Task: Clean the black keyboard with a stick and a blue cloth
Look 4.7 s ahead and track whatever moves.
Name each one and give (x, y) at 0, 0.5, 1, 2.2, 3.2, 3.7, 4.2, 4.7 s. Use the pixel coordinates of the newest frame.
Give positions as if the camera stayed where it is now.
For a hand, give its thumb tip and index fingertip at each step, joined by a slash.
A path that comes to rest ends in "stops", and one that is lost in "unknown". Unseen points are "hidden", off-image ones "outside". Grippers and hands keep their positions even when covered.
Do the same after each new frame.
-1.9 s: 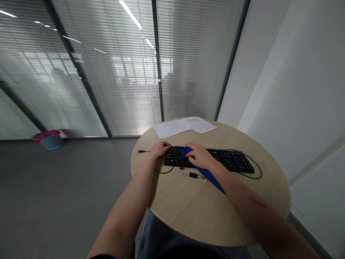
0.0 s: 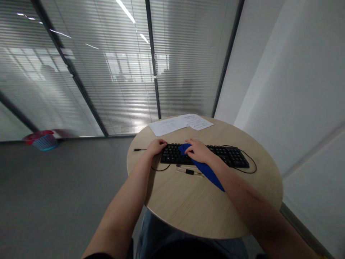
right hand: (188, 153)/(185, 154) (188, 152)/(184, 154) (188, 151)/(185, 154) (190, 153)/(188, 154) (193, 152)/(191, 153) stops

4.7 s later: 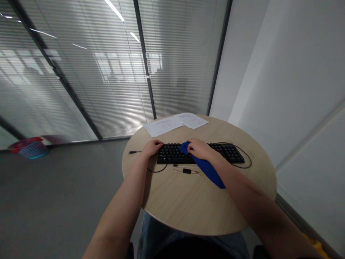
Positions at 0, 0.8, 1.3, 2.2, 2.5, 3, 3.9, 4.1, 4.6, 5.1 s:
blue cloth: (206, 168) (209, 158) (260, 164) (240, 163) stops
right hand: (189, 151)/(188, 152) (217, 120)/(218, 122) (258, 96)/(255, 99) (195, 150)/(195, 147) (193, 152)/(193, 152) stops

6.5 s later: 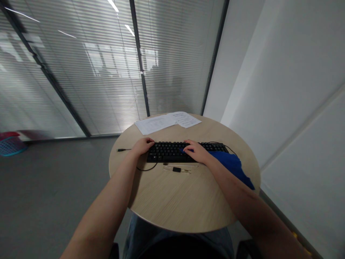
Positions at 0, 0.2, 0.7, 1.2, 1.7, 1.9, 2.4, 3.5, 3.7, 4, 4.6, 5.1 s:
right hand: (186, 151)/(183, 152) (186, 150)/(183, 152) (191, 144)/(189, 146) (189, 151)/(187, 153) (189, 150)/(186, 152) (188, 150)/(185, 151) (189, 150)/(187, 151) (192, 150)/(190, 152) stops

